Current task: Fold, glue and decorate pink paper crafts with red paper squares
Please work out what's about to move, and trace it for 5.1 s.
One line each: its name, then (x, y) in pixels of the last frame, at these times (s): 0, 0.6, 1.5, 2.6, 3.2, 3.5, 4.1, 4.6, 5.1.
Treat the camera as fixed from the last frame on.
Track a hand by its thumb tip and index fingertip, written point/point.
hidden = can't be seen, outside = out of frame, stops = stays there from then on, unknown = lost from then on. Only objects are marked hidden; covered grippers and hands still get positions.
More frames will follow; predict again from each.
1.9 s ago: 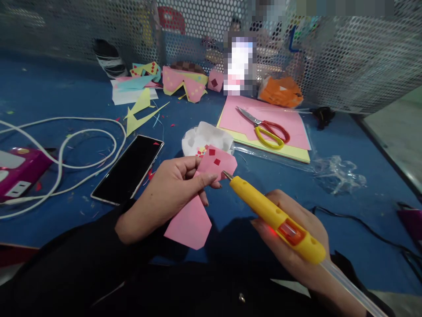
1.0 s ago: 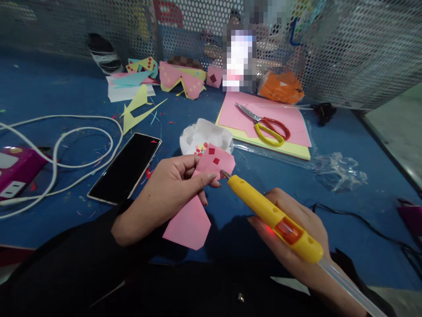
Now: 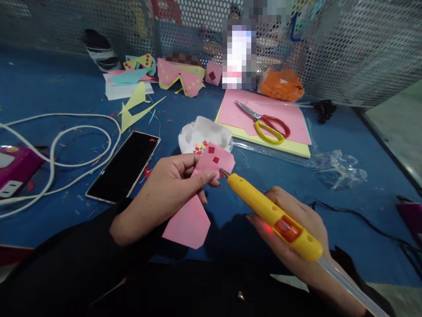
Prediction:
pink paper glasses cutout: (197, 194) (197, 193) (198, 192) (194, 188) (180, 175) (171, 172) (169, 168) (163, 166) (164, 165)
yellow hot glue gun: (276, 217) (276, 218) (278, 218) (318, 176) (353, 158) (347, 157) (350, 160) stops
left hand: (222, 171)/(220, 175) (221, 172)/(220, 175) (219, 169)/(218, 175) (215, 165)/(215, 174) (199, 150)/(202, 164) (187, 139)/(195, 152) (181, 139)/(186, 147) (169, 135)/(178, 140) (170, 136)/(178, 139)
right hand: (250, 211)/(263, 220) (250, 211)/(263, 219) (251, 211)/(265, 219) (288, 179)/(285, 178) (354, 164)/(352, 167) (354, 168)/(350, 166) (342, 151)/(330, 138) (206, 150)/(202, 155) (206, 149)/(197, 153)

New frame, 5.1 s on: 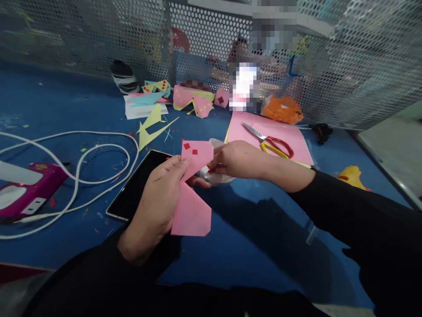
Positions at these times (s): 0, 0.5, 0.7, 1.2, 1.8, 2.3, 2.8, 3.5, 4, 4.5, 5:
pink paper glasses cutout: (188, 186) (187, 185) (188, 186) (187, 185) (187, 185) (187, 185) (188, 184) (201, 196) (242, 209) (243, 208) (240, 209)
left hand: (194, 159)/(201, 162) (194, 159)/(200, 164) (194, 159)/(201, 163) (193, 158)/(201, 160) (192, 157)/(202, 160) (191, 158)/(200, 159) (194, 158)/(201, 160) (214, 169)/(217, 179) (260, 187)/(253, 203) (259, 198)/(246, 173) (249, 203)/(254, 202)
right hand: (220, 168)/(211, 171) (215, 167)/(217, 171) (215, 167)/(217, 171) (216, 166)/(213, 169) (216, 166)/(214, 169) (216, 168)/(215, 170) (218, 162)/(210, 160) (254, 168)/(249, 164) (280, 192)/(272, 189) (279, 190)/(277, 196) (275, 190)/(274, 197)

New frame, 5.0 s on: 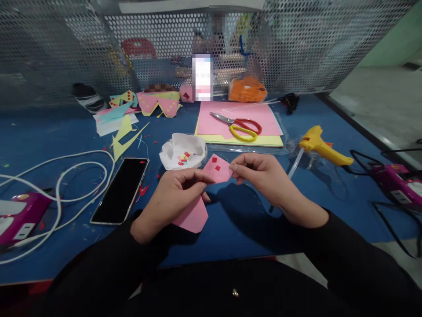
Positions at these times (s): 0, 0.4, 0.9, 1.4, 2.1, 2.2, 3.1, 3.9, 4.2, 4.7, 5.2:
pink paper glasses cutout: (200, 191) (200, 188) (204, 197) (203, 194) (207, 194) (207, 194) (203, 204) stops
small red paper square: hidden (225, 169) (212, 179) (214, 177) (219, 180) (220, 179) (228, 180) (223, 186) (221, 187) (222, 188) (219, 185)
left hand: (208, 183)/(214, 182) (212, 177)/(214, 174) (218, 184)/(219, 185) (217, 181)/(217, 183) (220, 184)/(221, 187) (221, 185)/(219, 187) (224, 187)/(208, 174) (222, 189)/(220, 194) (222, 190)/(219, 195) (223, 191)/(219, 196) (222, 188)/(220, 191)
right hand: (228, 166)/(231, 173) (230, 167)/(224, 167) (223, 179)/(216, 178) (231, 174)/(225, 174) (226, 181)/(224, 185) (229, 178)/(227, 183) (232, 179)/(232, 184) (233, 185)/(228, 190) (233, 186)/(227, 191) (229, 185)/(225, 191) (228, 179)/(226, 171)

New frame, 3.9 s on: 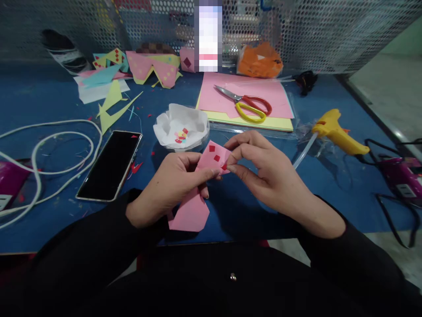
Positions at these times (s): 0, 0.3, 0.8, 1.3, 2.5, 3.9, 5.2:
small red paper square: (225, 166) (223, 168) (223, 169) (221, 166) hidden (232, 168) (233, 188)
left hand: (224, 170)/(220, 176) (224, 171)/(219, 177) (225, 172)/(219, 178) (224, 168)/(221, 172) (227, 167)/(222, 175) (219, 169)/(213, 185) (222, 181)/(210, 197)
right hand: (237, 166)/(231, 171) (236, 168)/(229, 172) (232, 166)/(227, 172) (231, 160)/(229, 150) (229, 164)/(228, 153) (229, 153)/(234, 137) (282, 112)/(279, 120)

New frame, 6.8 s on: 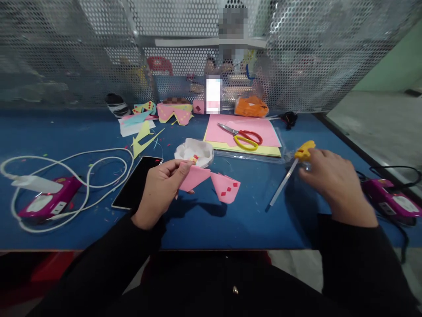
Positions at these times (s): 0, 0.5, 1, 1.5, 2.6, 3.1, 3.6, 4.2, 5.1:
pink paper glasses cutout: (210, 178) (211, 187) (216, 191) (206, 185) (205, 186) (205, 186) (205, 185) (205, 186) (202, 184)
yellow hot glue gun: (307, 152) (307, 154) (279, 168) (231, 191) stops
small red paper square: (224, 194) (220, 206) (222, 214) (216, 207) (215, 206) (215, 206) (214, 206) (215, 207) (208, 201)
left hand: (193, 162)/(195, 166) (196, 169)/(198, 174) (199, 176)/(203, 180) (198, 177)/(203, 182) (198, 171)/(204, 179) (200, 171)/(205, 178) (198, 171)/(203, 182) (199, 172)/(204, 178) (197, 173)/(197, 188)
right hand: (302, 163)/(304, 155) (308, 163)/(311, 163) unknown

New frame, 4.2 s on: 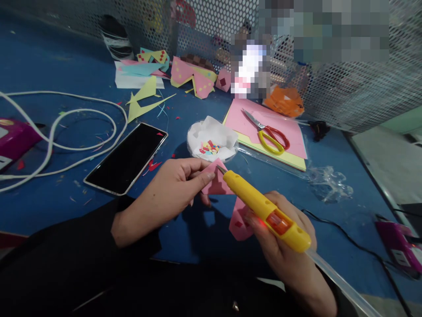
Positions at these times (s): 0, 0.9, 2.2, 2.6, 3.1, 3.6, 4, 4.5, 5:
pink paper glasses cutout: (227, 189) (223, 186) (235, 191) (226, 194) (222, 204) (220, 201) (219, 200) (219, 199) (239, 206)
yellow hot glue gun: (269, 213) (268, 213) (347, 174) (340, 173) stops
small red paper square: (238, 225) (230, 215) (239, 221) (230, 226) (222, 238) (218, 232) (217, 231) (216, 228) (240, 238)
small red paper square: hidden hidden hidden hidden hidden hidden hidden (218, 133) (251, 175)
left hand: (225, 169)/(224, 176) (220, 169)/(214, 189) (220, 167)/(213, 165) (209, 170)/(209, 168) (206, 172)/(199, 154) (201, 170)/(197, 154) (199, 170)/(194, 154) (202, 170)/(202, 155) (225, 178)/(224, 163)
right hand: (245, 215)/(252, 218) (246, 215)/(251, 215) (342, 179)/(345, 179) (338, 183)/(337, 186) (259, 135)/(246, 134) (215, 140)/(212, 146) (214, 141)/(212, 146) (225, 132)/(223, 134) (252, 175)/(255, 177)

